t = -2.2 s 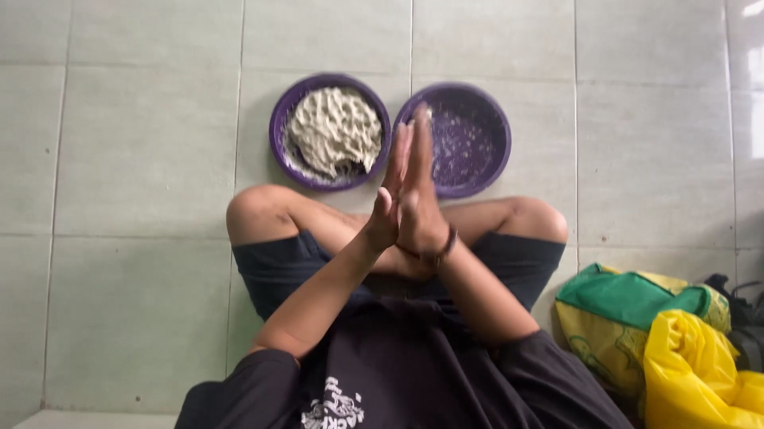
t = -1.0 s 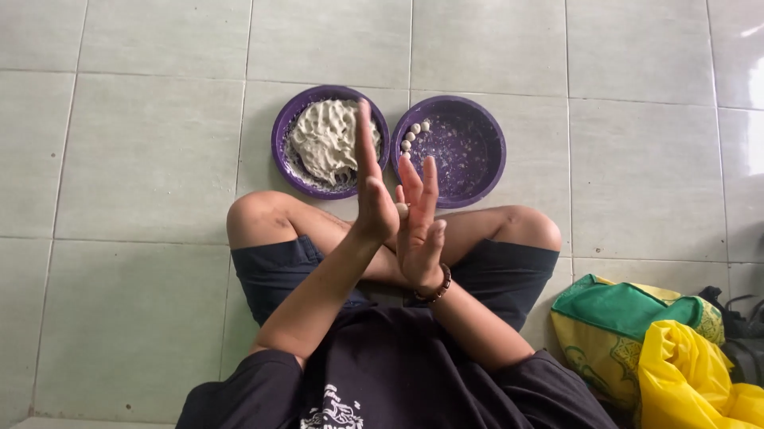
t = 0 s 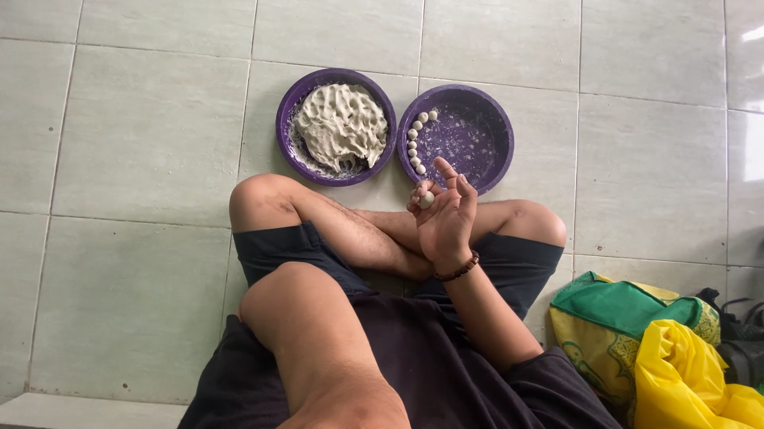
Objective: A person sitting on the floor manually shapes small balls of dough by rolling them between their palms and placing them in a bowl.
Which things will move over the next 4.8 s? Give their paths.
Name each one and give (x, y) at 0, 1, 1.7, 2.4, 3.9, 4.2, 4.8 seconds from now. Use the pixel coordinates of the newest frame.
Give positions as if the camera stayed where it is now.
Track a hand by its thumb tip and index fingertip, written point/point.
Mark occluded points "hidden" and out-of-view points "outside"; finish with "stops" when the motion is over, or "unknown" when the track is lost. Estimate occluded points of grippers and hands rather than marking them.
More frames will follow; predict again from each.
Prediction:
small dough ball: (426, 199) (443, 179) hidden hidden (415, 192) (423, 190) (435, 189)
left hand: (397, 397)/(386, 238) (623, 268)/(623, 215) (373, 148)/(401, 99) (377, 167)/(401, 103) (384, 196)/(409, 110) (397, 191)/(420, 111) (414, 197)/(433, 122)
right hand: (466, 177)/(440, 161) (464, 167)/(454, 148) (416, 194)/(411, 115) (409, 209)/(413, 125) (440, 192)/(438, 116) (443, 187)/(445, 112) (432, 184)/(455, 106)

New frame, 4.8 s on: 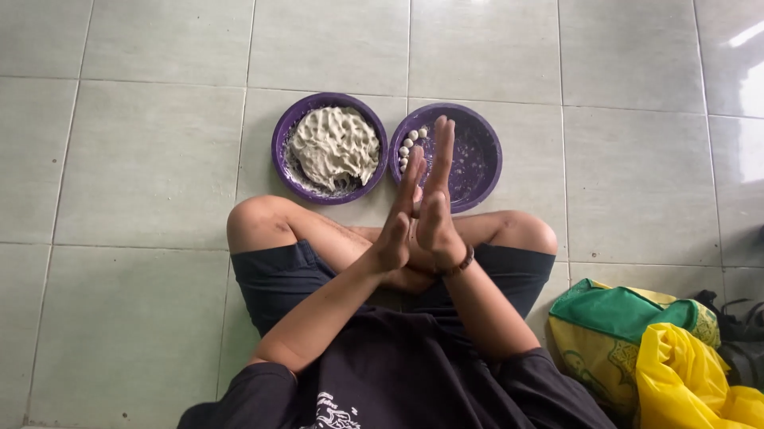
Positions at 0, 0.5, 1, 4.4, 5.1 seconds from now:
small dough ball: (417, 207) (399, 216) hidden hidden hidden
left hand: (398, 216)/(413, 147) (396, 207)/(407, 144) (408, 215)/(415, 155) (381, 174)/(396, 121) (412, 189)/(416, 129)
right hand: (413, 203)/(428, 131) (411, 211)/(418, 151) (429, 206)/(435, 131) unknown

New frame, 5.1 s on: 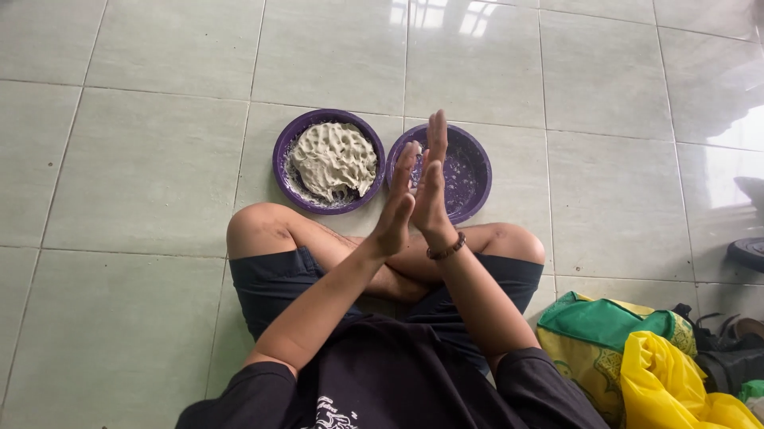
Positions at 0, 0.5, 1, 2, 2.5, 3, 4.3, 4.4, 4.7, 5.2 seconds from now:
small dough ball: hidden (395, 194) (414, 178) (435, 161) (419, 162) (413, 153) (407, 146) stops
small dough ball: hidden hidden hidden hidden hidden hidden hidden (363, 174) (345, 174) hidden
left hand: (409, 194)/(414, 139) (380, 177)/(396, 125) (382, 192)/(396, 143) (356, 136)/(354, 123) (334, 171)/(327, 166) (324, 182)/(319, 181) (340, 207)/(344, 194) (340, 206)/(342, 193) (338, 143)/(356, 154) (349, 155)/(373, 151)

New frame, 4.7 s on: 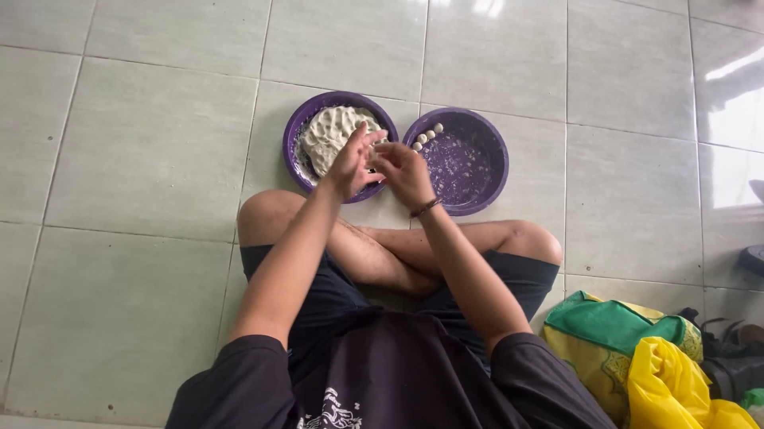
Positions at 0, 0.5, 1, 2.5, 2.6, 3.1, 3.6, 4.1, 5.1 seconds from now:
left hand: (365, 125)/(381, 137) (378, 139)/(401, 136) (380, 154)/(403, 133) (412, 194)/(450, 134) (392, 188)/(428, 122) (404, 195)/(435, 134) (395, 183)/(408, 115) (400, 178)/(415, 127) (449, 276)/(459, 189)
right hand: (376, 166)/(376, 155) (388, 166)/(401, 127) (400, 204)/(406, 140) (445, 208)/(462, 125) (436, 221)/(454, 137) (430, 205)/(451, 123) (413, 208)/(441, 125) (411, 190)/(443, 107) (441, 259)/(480, 173)

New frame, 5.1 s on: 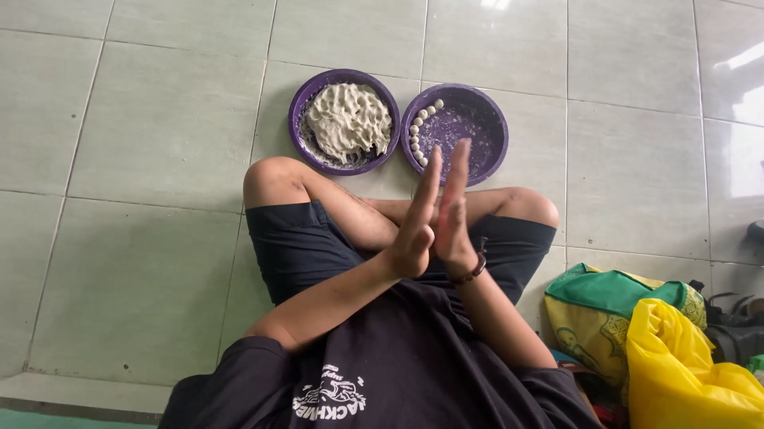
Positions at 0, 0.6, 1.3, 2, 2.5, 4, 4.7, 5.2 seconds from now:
small dough ball: hidden hidden (418, 215) (419, 209) (425, 203) hidden (397, 213) (398, 196)
left hand: (427, 229)/(437, 150) (401, 250)/(416, 163) (402, 218)/(410, 139) (405, 210)/(420, 134) (400, 197)/(414, 126) (390, 191)/(399, 128) (389, 180)/(396, 128) (383, 206)/(395, 127)
right hand: (420, 215)/(458, 135) (437, 229)/(437, 160) (446, 205)/(445, 131) (457, 191)/(457, 120) (448, 187)/(452, 121) unknown

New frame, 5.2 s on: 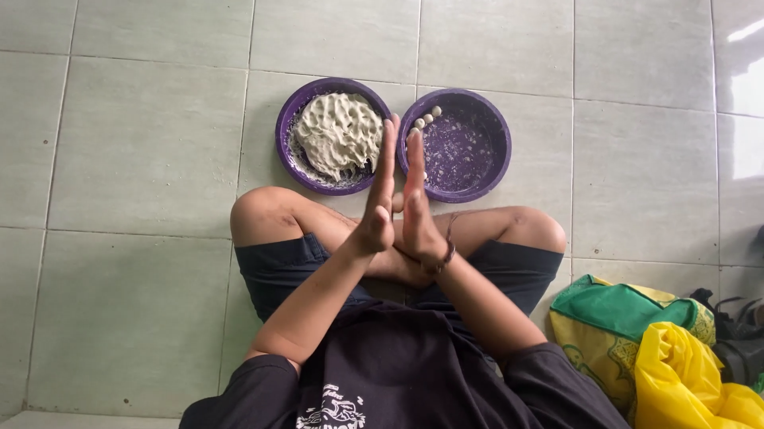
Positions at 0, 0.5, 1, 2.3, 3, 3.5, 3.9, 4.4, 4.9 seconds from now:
small dough ball: (398, 203) (408, 198) (399, 205) (401, 206) (397, 214) (400, 203) (402, 200) (449, 124) (445, 108)
left hand: (382, 216)/(394, 125) (399, 205)/(409, 140) (379, 203)/(397, 127) (388, 212)/(401, 134) (390, 204)/(400, 135) (343, 162)/(405, 135) (348, 147)/(385, 141) (338, 156)/(328, 148) (337, 169)/(336, 161)

